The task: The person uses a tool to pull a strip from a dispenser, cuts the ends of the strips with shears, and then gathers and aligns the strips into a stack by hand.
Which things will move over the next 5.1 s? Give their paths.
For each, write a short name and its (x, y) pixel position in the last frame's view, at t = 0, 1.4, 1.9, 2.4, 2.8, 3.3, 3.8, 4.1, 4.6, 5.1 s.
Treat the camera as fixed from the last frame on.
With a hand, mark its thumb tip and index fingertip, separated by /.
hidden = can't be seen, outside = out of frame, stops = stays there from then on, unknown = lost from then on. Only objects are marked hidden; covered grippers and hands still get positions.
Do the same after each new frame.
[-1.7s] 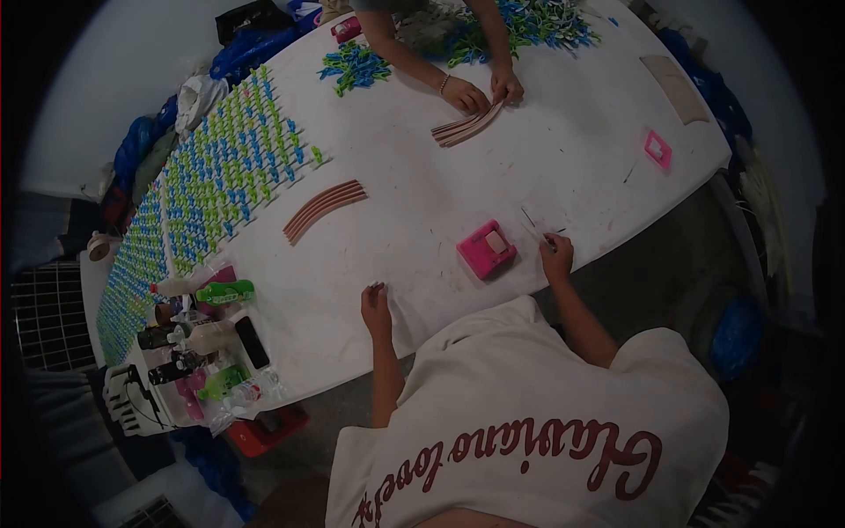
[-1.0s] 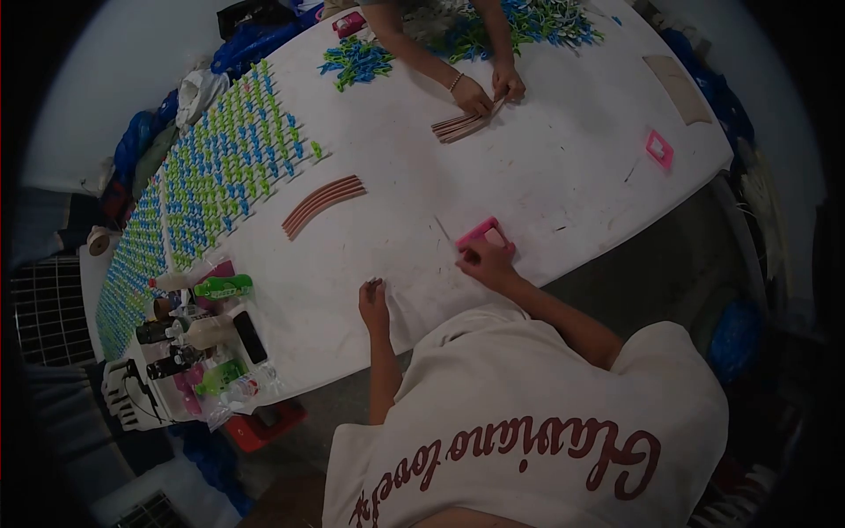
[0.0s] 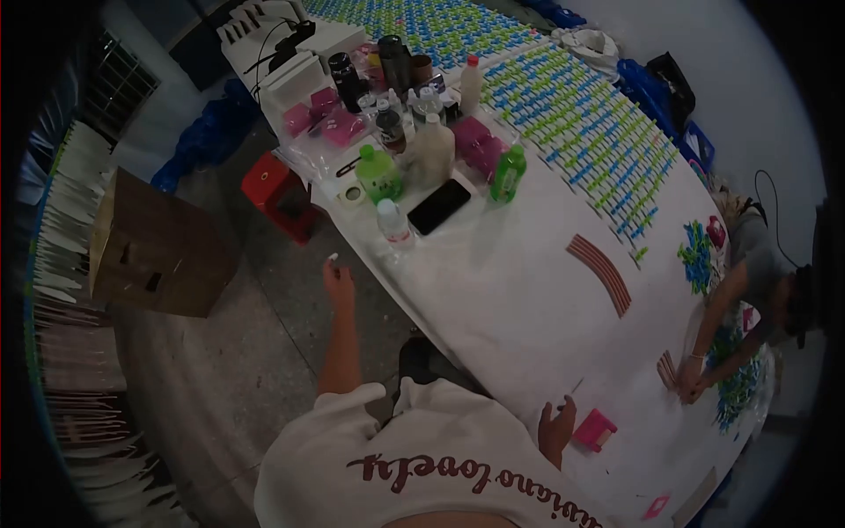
black thread snips: (350, 166) (523, 337) (648, 482) (642, 469) (638, 469) (646, 472) (665, 453) (671, 449) (690, 388) (686, 381)
bundle of long pink strips: (669, 374) (700, 383) (694, 408) (672, 388) (669, 384) (675, 390) (654, 373) (656, 375) (651, 373) (627, 359)
left hand: (343, 266)/(335, 257) (517, 340)/(536, 306) (640, 437)/(661, 419) (663, 390)/(674, 379) (669, 388)/(676, 381) (652, 380)/(659, 370) (564, 369)/(560, 353) (580, 366)/(577, 350) (590, 358)/(586, 341) (596, 323)/(578, 319)
right hand: (548, 410)/(568, 402) (505, 377)/(534, 352) (648, 472)/(646, 462) (635, 468)/(640, 469) (634, 467)/(640, 469) (642, 464)/(641, 465) (667, 444)/(664, 436) (670, 441)/(668, 433) (666, 444)/(668, 439) (655, 466)/(661, 469)

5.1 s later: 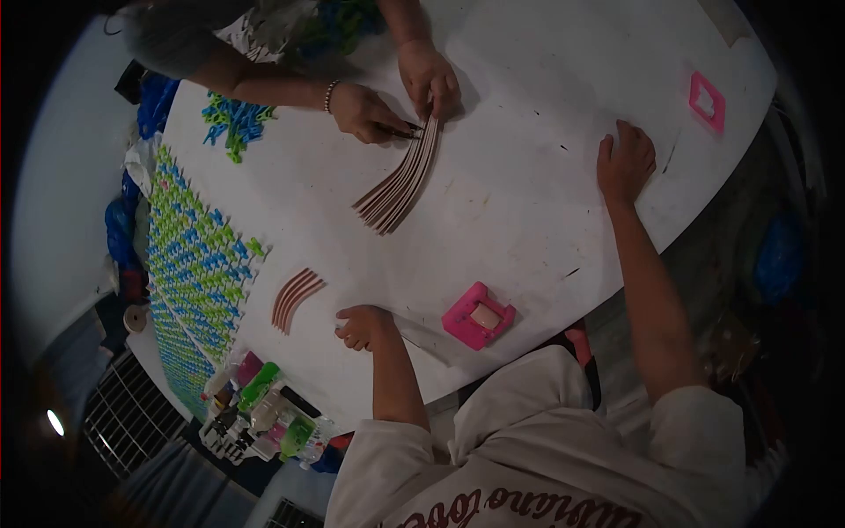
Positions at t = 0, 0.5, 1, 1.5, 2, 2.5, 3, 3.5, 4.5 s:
black thread snips: (400, 128) (397, 136) (388, 156) (407, 136) (404, 149) (407, 140) (409, 143) (396, 153) (406, 149)
left hand: (338, 317)/(338, 336) (365, 312)/(335, 324) (346, 313)/(335, 335) (333, 315)/(339, 336) stops

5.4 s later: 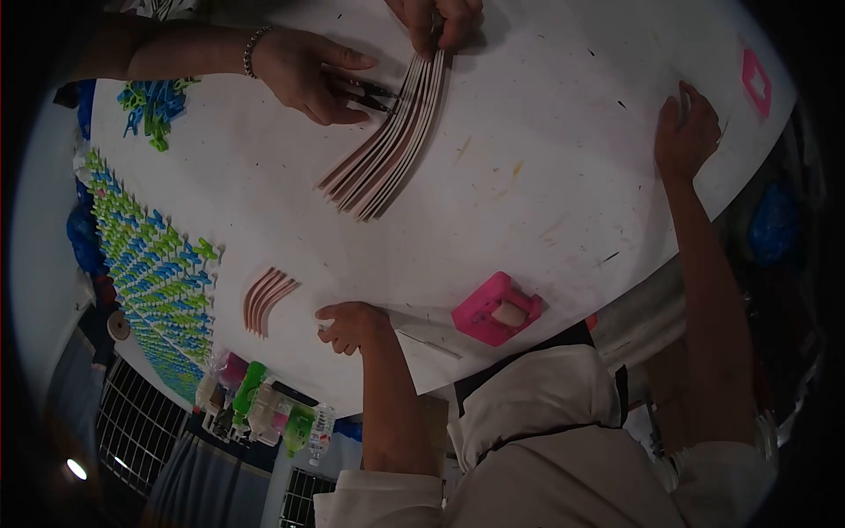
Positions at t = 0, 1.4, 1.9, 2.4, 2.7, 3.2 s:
black thread snips: (366, 92) outside (403, 11) (415, 3) stops
bundle of long pink strips: (401, 141) (400, 127) (407, 118) stops
left hand: (317, 310)/(323, 332) (318, 315)/(325, 336) (321, 307)/(323, 329) (325, 309)/(324, 329) (336, 316)/(322, 327) (332, 309)/(323, 326)

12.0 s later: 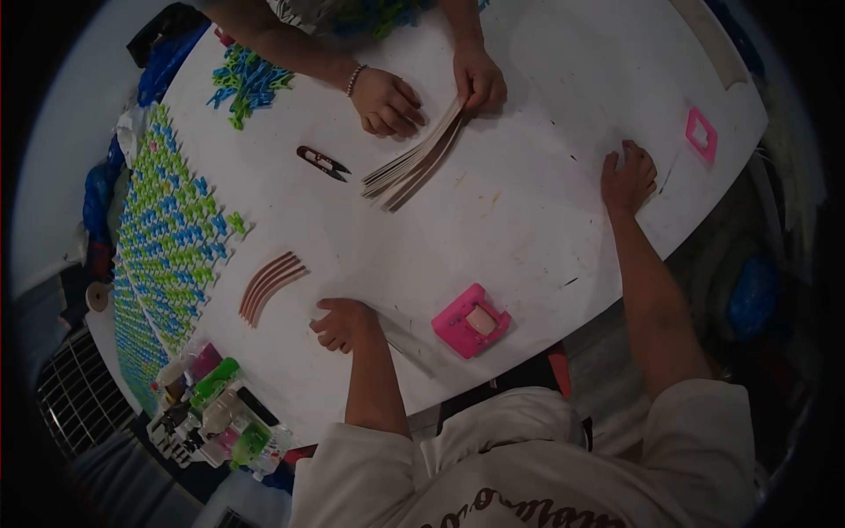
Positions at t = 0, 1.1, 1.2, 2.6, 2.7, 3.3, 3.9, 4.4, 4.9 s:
bundle of long pink strips: (426, 154) (418, 136) (421, 130) (409, 70) (416, 65) (452, 74) (440, 95) (450, 108) (445, 97)

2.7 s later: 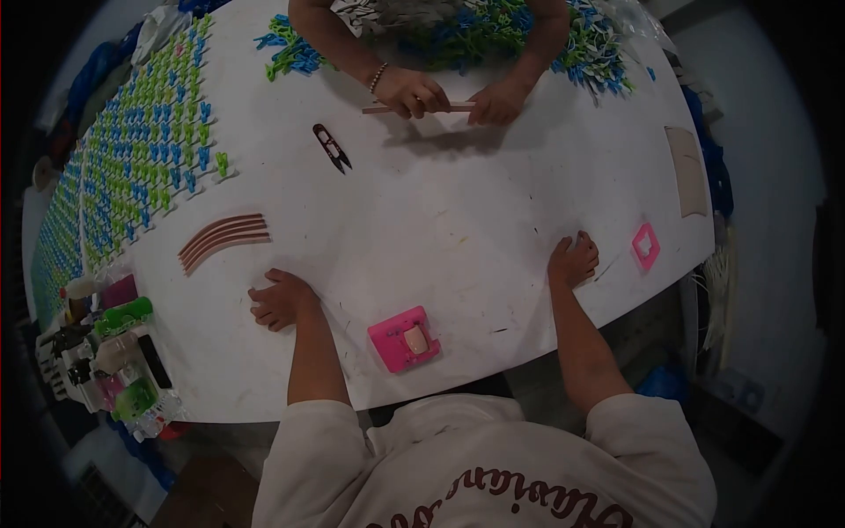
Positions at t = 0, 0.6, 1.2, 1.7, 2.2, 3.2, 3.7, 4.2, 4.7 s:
bundle of long pink strips: (446, 107) (470, 128) (452, 139) (455, 153) (455, 143) stops

